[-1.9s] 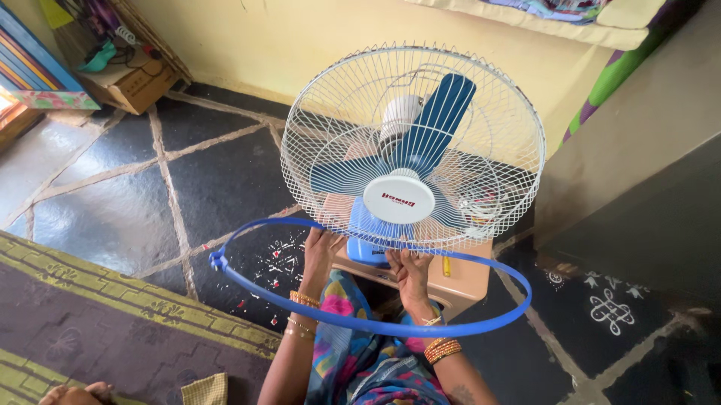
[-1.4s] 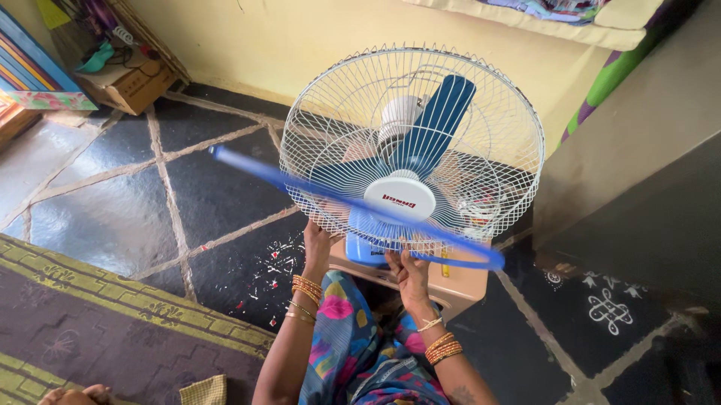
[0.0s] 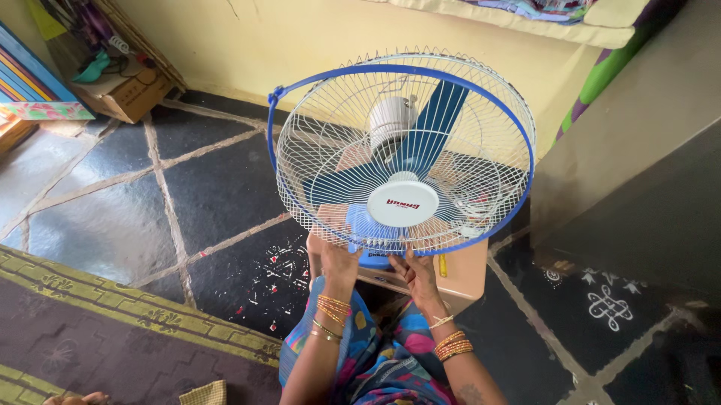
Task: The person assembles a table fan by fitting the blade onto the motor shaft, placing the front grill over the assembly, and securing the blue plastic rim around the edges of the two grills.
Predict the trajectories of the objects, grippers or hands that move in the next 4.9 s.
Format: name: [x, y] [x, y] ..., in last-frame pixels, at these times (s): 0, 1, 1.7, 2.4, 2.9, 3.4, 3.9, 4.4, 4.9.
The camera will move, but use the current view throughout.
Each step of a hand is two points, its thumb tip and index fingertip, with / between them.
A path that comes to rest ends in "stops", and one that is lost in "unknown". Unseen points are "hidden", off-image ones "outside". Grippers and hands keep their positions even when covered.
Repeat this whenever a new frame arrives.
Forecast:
blue plastic rim ring: [401, 161] [385, 215] [391, 182] [366, 185] [380, 196] [401, 175] [400, 173] [406, 165] [409, 163]
white wire front grill with logo cap: [406, 164] [398, 177] [394, 176] [386, 172] [397, 177] [401, 172] [400, 172] [403, 170] [405, 167]
left hand: [333, 236]/[340, 223] [313, 237]/[326, 226] [312, 236]/[324, 222] [307, 237]/[318, 222] [317, 234]/[331, 215] [333, 232]/[333, 223] [308, 229]/[307, 222] [299, 216]/[301, 209] [289, 205]/[294, 198]
right hand: [408, 249]/[402, 239] [416, 253]/[413, 253] [426, 254]/[424, 244] [420, 250]/[425, 239] [401, 261]/[414, 237] [413, 250]/[419, 233] [413, 250]/[420, 230] [418, 249]/[416, 233] [420, 247]/[416, 233]

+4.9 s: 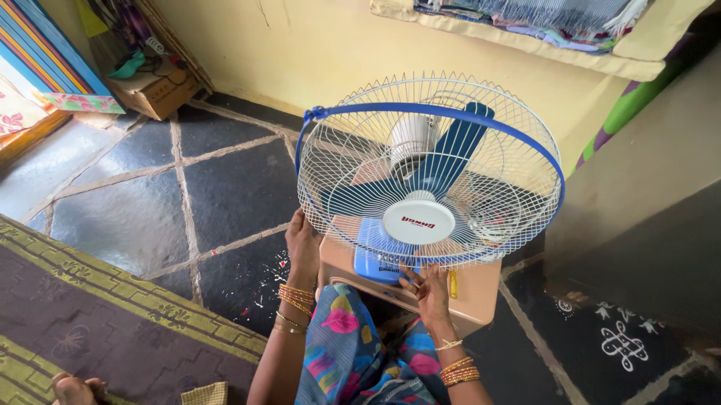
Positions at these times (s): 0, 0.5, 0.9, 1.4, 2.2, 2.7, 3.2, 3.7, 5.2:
left hand: [309, 212]/[314, 206] [299, 191]/[304, 182] [301, 197]/[301, 179] [299, 197]/[299, 186] [295, 200]/[297, 194] [298, 193]/[298, 184] [298, 190]/[298, 179] [302, 192]/[298, 175] [363, 87]/[369, 77]
right hand: [435, 266]/[431, 252] [436, 261]/[428, 261] [433, 263]/[435, 246] [429, 263]/[442, 246] stops

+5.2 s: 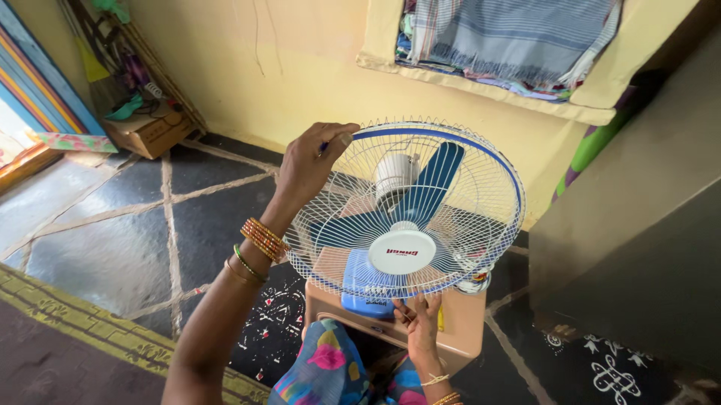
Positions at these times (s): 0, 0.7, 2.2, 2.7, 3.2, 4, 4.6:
left hand: [350, 137]/[355, 128] [381, 133]/[381, 132] [386, 133]/[390, 125] [387, 136]/[401, 129] [393, 136]/[400, 128] [386, 140]/[397, 127] [399, 139]/[395, 133]

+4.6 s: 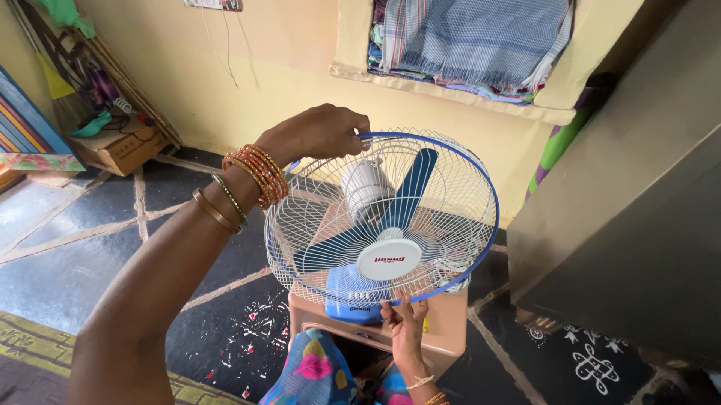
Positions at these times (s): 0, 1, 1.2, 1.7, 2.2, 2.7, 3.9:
blue plastic rim ring: [385, 217] [382, 218] [380, 219] [375, 220] [355, 216] [365, 215] [365, 243]
white wire front grill with logo cap: [383, 226] [382, 226] [380, 227] [369, 226] [352, 227] [363, 227] [362, 258]
left hand: [361, 148]/[357, 142] [353, 151]/[357, 142] [354, 155]/[357, 143] [343, 153]/[348, 138] [333, 150]/[343, 135] [328, 147]/[338, 137] [332, 148]/[345, 132]
right hand: [408, 296]/[414, 289] [406, 299]/[416, 290] [405, 297]/[414, 289] [436, 299]/[447, 291] [467, 245]/[475, 213] [478, 216]/[475, 203] [485, 208]/[478, 200]

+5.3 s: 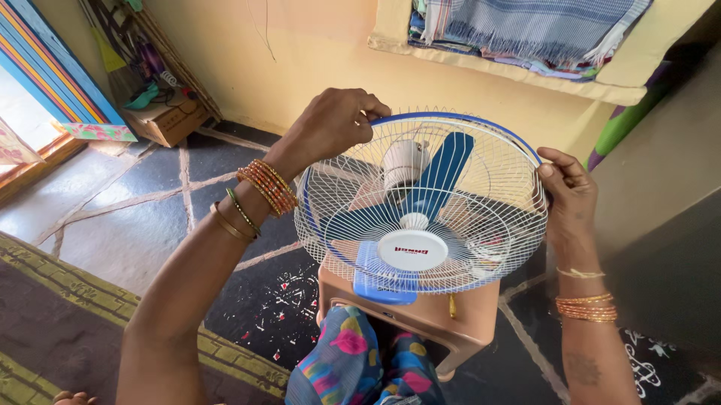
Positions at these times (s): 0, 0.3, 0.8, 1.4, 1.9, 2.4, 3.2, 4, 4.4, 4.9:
blue plastic rim ring: [424, 199] [422, 194] [420, 191] [417, 189] [415, 189] [408, 191] [414, 189] [412, 189] [413, 182] [410, 178]
white wire front grill with logo cap: [419, 211] [418, 212] [417, 207] [416, 206] [412, 205] [404, 211] [397, 213] [398, 216] [397, 209] [410, 212]
left hand: [366, 128]/[383, 112] [365, 130]/[380, 112] [358, 134]/[379, 111] [358, 139]/[382, 110] [354, 135]/[386, 105] [356, 132]/[386, 106] [358, 128]/[386, 101] [354, 136]/[382, 108] [349, 145]/[379, 115] [354, 139]/[381, 116]
right hand: [542, 168]/[544, 153] [538, 169]/[538, 149] [541, 160]/[539, 146] [537, 161]/[537, 145] [536, 165]/[529, 151] [527, 172]/[522, 158] [469, 284]/[466, 274] [525, 221]/[533, 203] [492, 241]/[527, 203] [511, 248]/[563, 215]

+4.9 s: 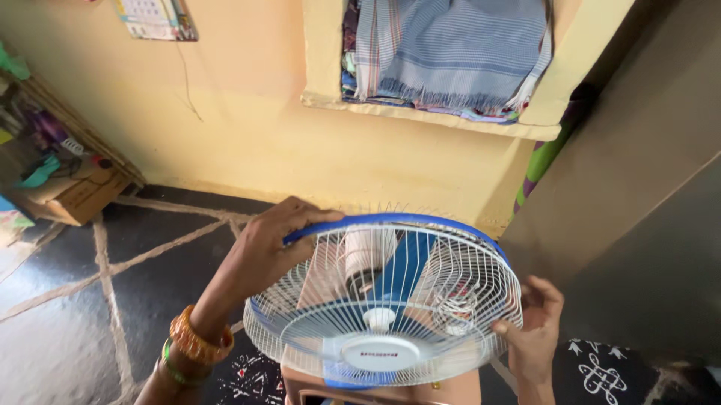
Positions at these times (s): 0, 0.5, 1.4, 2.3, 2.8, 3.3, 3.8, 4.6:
blue plastic rim ring: [377, 281] [382, 296] [380, 301] [376, 297] [381, 299] [387, 300] stops
white wire front grill with logo cap: [382, 312] [384, 316] [383, 319] [377, 318] [382, 322] [383, 301] [383, 302] [390, 297]
left hand: [308, 245]/[335, 216] [304, 248]/[337, 213] [312, 245]/[335, 214] [303, 236]/[323, 205] [310, 240]/[331, 210] [316, 242]/[339, 215] [309, 247]/[337, 222] [322, 240]/[336, 215]
right hand: [491, 326]/[532, 281] [497, 307]/[538, 265] [519, 255]/[503, 235] [510, 268]/[499, 250] [543, 307]/[550, 269] [403, 399]/[406, 380] [387, 389]/[387, 373] [388, 376]/[385, 363]

